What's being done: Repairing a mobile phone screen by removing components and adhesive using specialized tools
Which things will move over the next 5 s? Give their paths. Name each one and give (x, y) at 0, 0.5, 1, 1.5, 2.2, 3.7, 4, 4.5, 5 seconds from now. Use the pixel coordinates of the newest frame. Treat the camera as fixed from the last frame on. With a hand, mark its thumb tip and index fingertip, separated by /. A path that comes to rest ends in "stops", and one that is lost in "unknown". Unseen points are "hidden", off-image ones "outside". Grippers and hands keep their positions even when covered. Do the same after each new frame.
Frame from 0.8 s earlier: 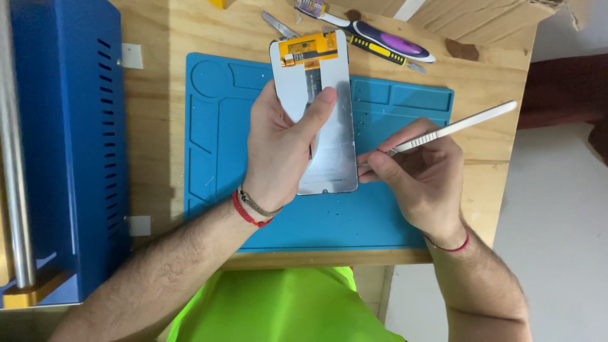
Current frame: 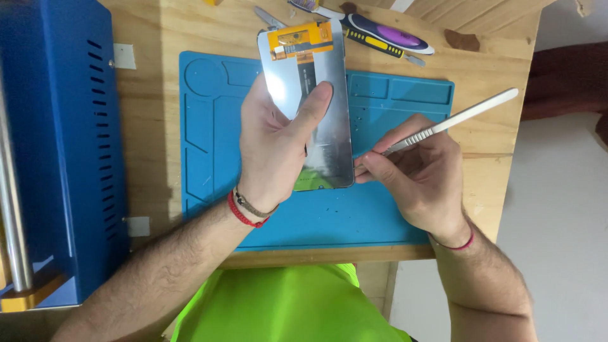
phone screen with orange flex cable: (310, 105) (300, 97) (366, 146) (365, 149) (362, 143) (370, 162) (351, 148) (347, 148) (348, 153)
metal scalpel: (440, 127) (411, 132) (519, 117) (523, 120) (516, 107) (466, 146) (478, 181) (467, 195) (467, 199)
left hand: (325, 86)/(313, 70) (314, 78)/(307, 61) (384, 146)/(382, 104) (386, 146)/(385, 107) (384, 144)/(374, 113) (387, 156)/(381, 162) (376, 145)/(396, 149) (382, 154)/(397, 155) (381, 162)/(397, 159)
right hand: (366, 157)/(378, 152) (353, 173)/(360, 166) (444, 118)/(448, 120) (443, 113)/(445, 118) (433, 110)/(442, 113) (448, 170)/(424, 155) (433, 232)/(426, 204) (411, 236)/(412, 214) (419, 231)/(414, 212)

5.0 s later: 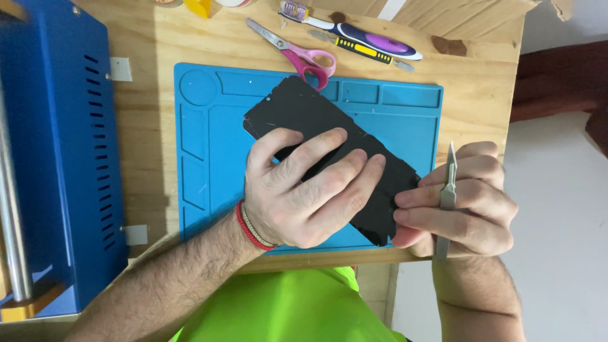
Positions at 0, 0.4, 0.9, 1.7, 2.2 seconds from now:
phone screen with orange flex cable: (333, 160) (331, 159) (351, 116) (277, 82) (299, 96)
metal scalpel: (447, 201) (505, 169) (453, 163) (424, 101) (406, 101)
left hand: (363, 167)/(380, 164) (365, 172)/(383, 170) (356, 145)/(371, 127) (288, 84)/(280, 60) (309, 100)/(302, 75)
right hand: (403, 234)/(400, 215) (501, 213)/(456, 185) (406, 150)/(392, 159) (417, 98)/(412, 96) (409, 62)/(400, 45)

